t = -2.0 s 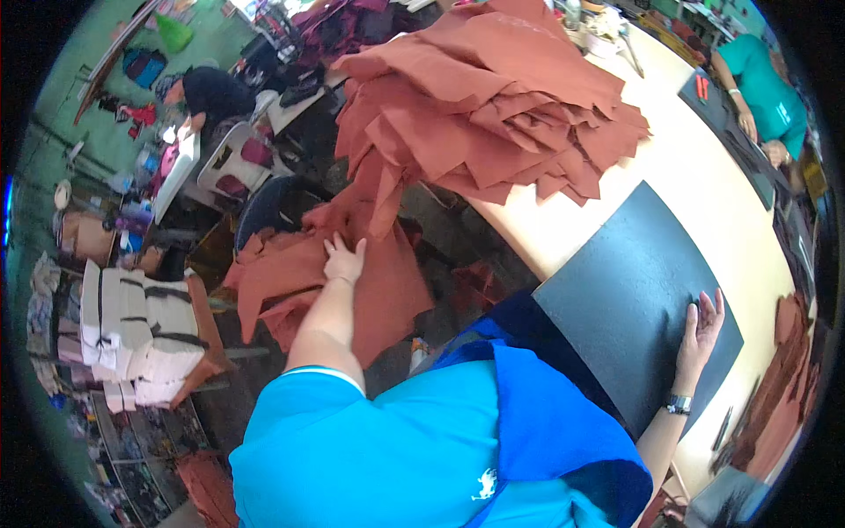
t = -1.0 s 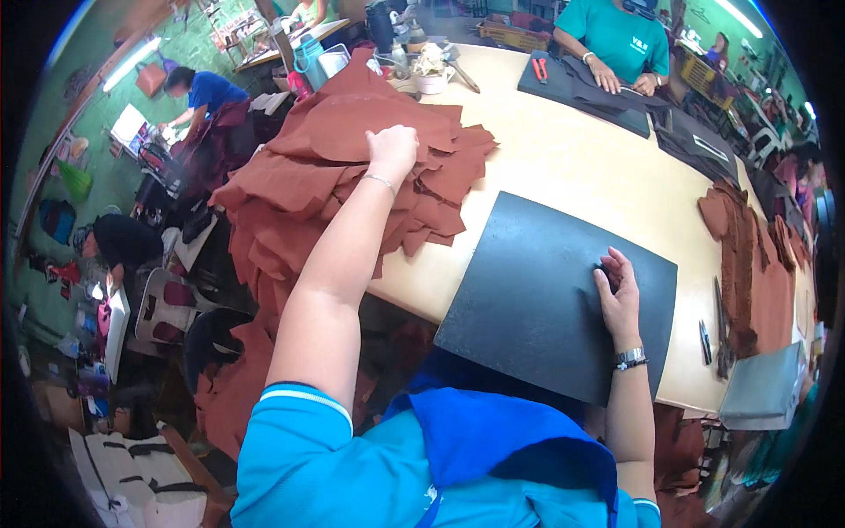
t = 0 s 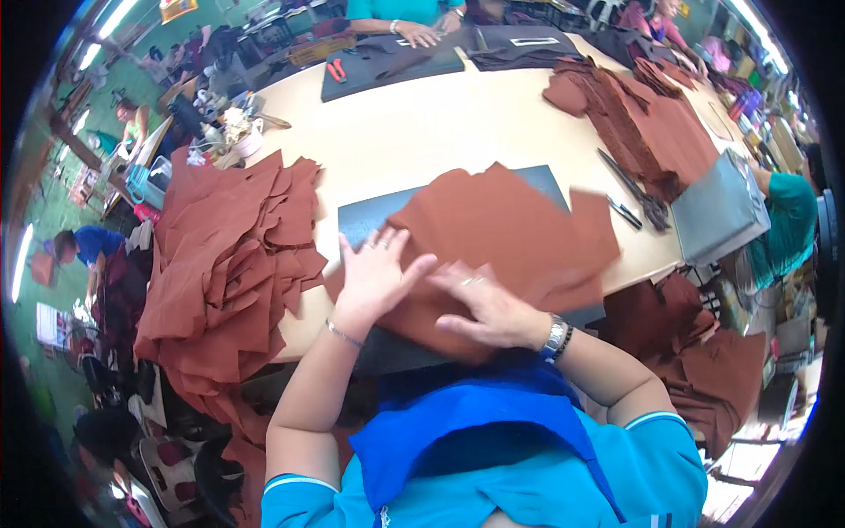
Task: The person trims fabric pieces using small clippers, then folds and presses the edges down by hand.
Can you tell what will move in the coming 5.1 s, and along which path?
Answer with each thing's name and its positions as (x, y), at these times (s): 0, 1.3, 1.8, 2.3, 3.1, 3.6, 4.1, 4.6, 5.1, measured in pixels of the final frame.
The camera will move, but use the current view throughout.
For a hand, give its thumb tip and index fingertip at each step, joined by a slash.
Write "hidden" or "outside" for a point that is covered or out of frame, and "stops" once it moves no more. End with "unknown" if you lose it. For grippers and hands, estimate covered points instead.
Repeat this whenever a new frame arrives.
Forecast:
rust-brown U-shaped fabric piece: (488, 244) (437, 212) (481, 186) (486, 183) (446, 184) stops
small black thread clippers: (625, 213) (625, 213) (625, 213) (611, 184) (456, 266) (442, 260) stops
left hand: (429, 262)/(400, 227) (466, 260)/(452, 245) (372, 286)/(380, 277) (383, 260)/(387, 251) stops
right hand: (441, 319)/(436, 275) (517, 257)/(514, 241) (593, 201)/(597, 195) (609, 192)/(604, 179) (448, 241)/(433, 259) (436, 241)/(418, 260) (435, 240)/(418, 261) (434, 244)/(419, 265) (436, 248)/(423, 271)

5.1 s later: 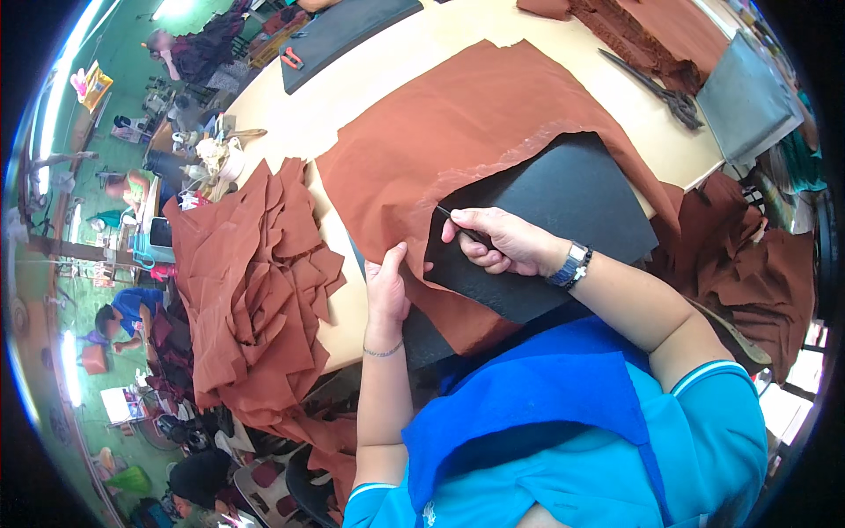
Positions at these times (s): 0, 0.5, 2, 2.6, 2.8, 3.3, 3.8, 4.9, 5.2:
rust-brown U-shaped fabric piece: (449, 132) (445, 126) (416, 161) (415, 162) (414, 160) (414, 157) (422, 165) (427, 258) (433, 261)
small black thread clippers: (465, 228) (470, 225) (530, 191) (527, 193) (524, 192) (524, 195) (581, 111) (634, 99) (634, 99)
left hand: (398, 239)/(397, 224) (397, 246)/(393, 226) (469, 193)/(466, 189) (468, 192)/(464, 190) (469, 193)/(465, 190) (468, 192)/(465, 192) (460, 228)/(451, 192) (545, 481)/(610, 342) outside/(680, 424)
right hand: (454, 211)/(447, 239) (458, 205)/(453, 229) (526, 168)/(512, 187) (526, 172)/(513, 192) (522, 169)/(509, 191) (522, 172)/(510, 193) (577, 108)/(568, 115) (615, 183)/(597, 160) (616, 192)/(596, 165)

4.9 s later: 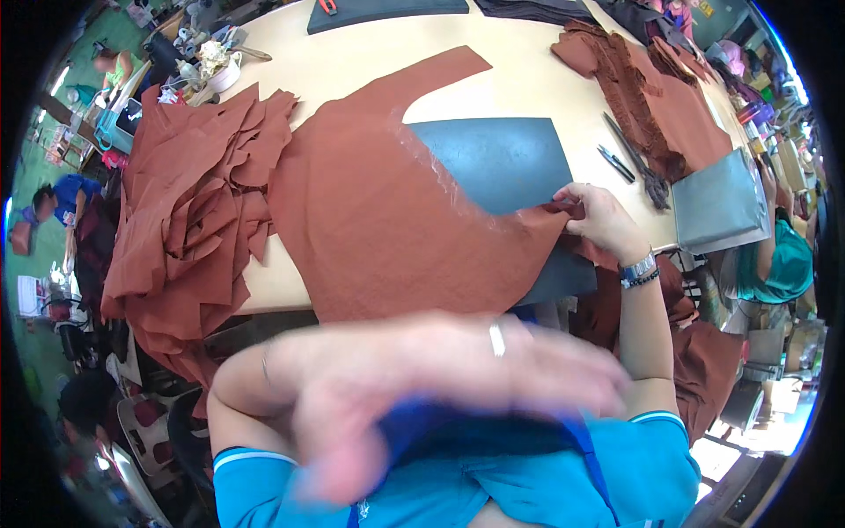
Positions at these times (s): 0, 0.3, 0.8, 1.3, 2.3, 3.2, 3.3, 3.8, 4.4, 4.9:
rust-brown U-shaped fabric piece: (376, 231) (382, 235) (386, 219) (399, 227) (410, 242) (414, 240) (416, 235) (478, 244) (504, 251) (498, 257)
left hand: (490, 440)/(549, 337) (512, 520)/(616, 412) (501, 242)/(498, 207) (500, 224)/(497, 207) (447, 186)/(465, 192) (428, 158)/(443, 148) (399, 165)/(409, 141) (449, 279)/(471, 209) (460, 203)/(460, 183) (448, 219)/(452, 208)
right hand: (573, 225)/(564, 200) (572, 232)/(562, 203) (598, 224)/(594, 203) (523, 221)/(517, 208) (511, 236)/(502, 212) (528, 249)/(527, 234) (534, 259)/(540, 239) (537, 145)/(535, 122) (503, 182)/(493, 164) (481, 248)/(474, 182)

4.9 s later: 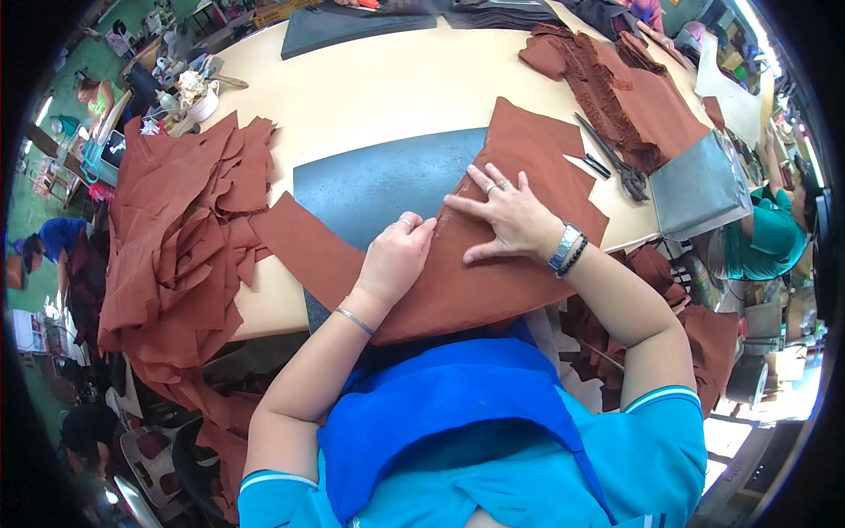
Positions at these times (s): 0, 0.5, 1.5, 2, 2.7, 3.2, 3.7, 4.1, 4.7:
rust-brown U-shaped fabric piece: (482, 264) (475, 275) (471, 275) (470, 272) (432, 279) (411, 287) (212, 438) (256, 496) (264, 460)
left hand: (430, 232)/(433, 221) (419, 248)/(420, 238) (375, 268)/(385, 263) (349, 266)/(363, 263) (349, 320)/(299, 285) (312, 307)/(292, 298) (122, 473)/(123, 456) unknown
right hand: (465, 257)/(453, 194) (446, 262)/(439, 215) (424, 304)/(408, 253) (421, 310)/(397, 256) (424, 319)/(403, 251) (379, 320)/(359, 257) (419, 190)/(411, 154) (414, 190)/(405, 158) outside

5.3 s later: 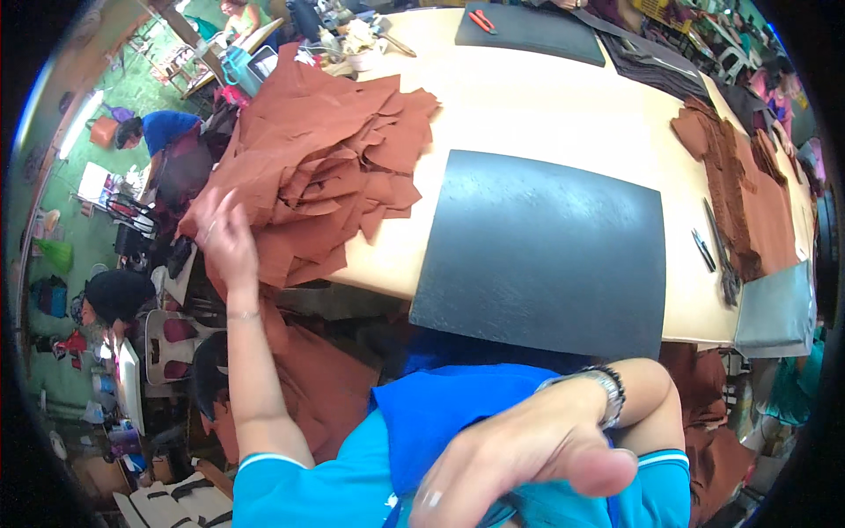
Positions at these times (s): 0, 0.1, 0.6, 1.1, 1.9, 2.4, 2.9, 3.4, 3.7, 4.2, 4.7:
rust-brown U-shaped fabric piece: (297, 125) (297, 125) (295, 134) (531, 210) (607, 139) (612, 154) (609, 158) (585, 157) stops
small black thread clippers: (704, 251) (704, 251) (704, 251) (704, 251) (701, 249) (596, 241) (588, 240) (590, 259) (583, 264) (569, 238) (567, 231)
left hand: (245, 207)/(232, 192) (294, 161)/(279, 149) (390, 51)/(389, 55) (492, 354)/(499, 339) (480, 199)/(438, 154) (521, 234)/(526, 220) (526, 229)/(537, 219) (517, 214)/(532, 219) (532, 231)/(541, 222) (516, 210)/(516, 218) (508, 208)/(510, 216)
right hand: (648, 412)/outside (570, 404)/(427, 443) (626, 273)/(598, 269) (654, 245)/(645, 235) (695, 256)/(705, 245) (591, 232)/(586, 232) (554, 248)/(564, 243) (592, 237)/(570, 247) (583, 236)/(564, 247) (570, 223)/(549, 236) (568, 214)/(549, 228)

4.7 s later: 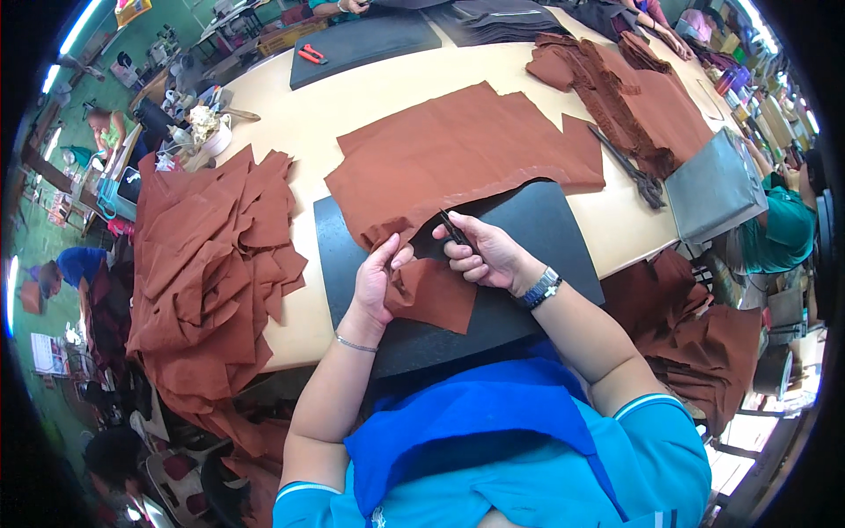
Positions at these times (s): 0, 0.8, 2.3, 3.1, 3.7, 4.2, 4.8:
rust-brown U-shaped fabric piece: (442, 152) (437, 152) (416, 183) (427, 177) (422, 178) (418, 180) (397, 255)
small black thread clippers: (456, 232) (455, 233) (474, 294) (526, 223) (529, 225) (522, 225) (608, 183)
left hand: (393, 234)/(398, 241) (386, 229)/(383, 259) (467, 220)/(464, 207) (478, 229)/(473, 223) unknown
right hand: (453, 213)/(439, 235) (454, 216)/(442, 239) (469, 305)/(466, 276) (523, 204)/(506, 222) (526, 208)/(511, 226) (520, 206)/(506, 227) (595, 185)/(600, 172)

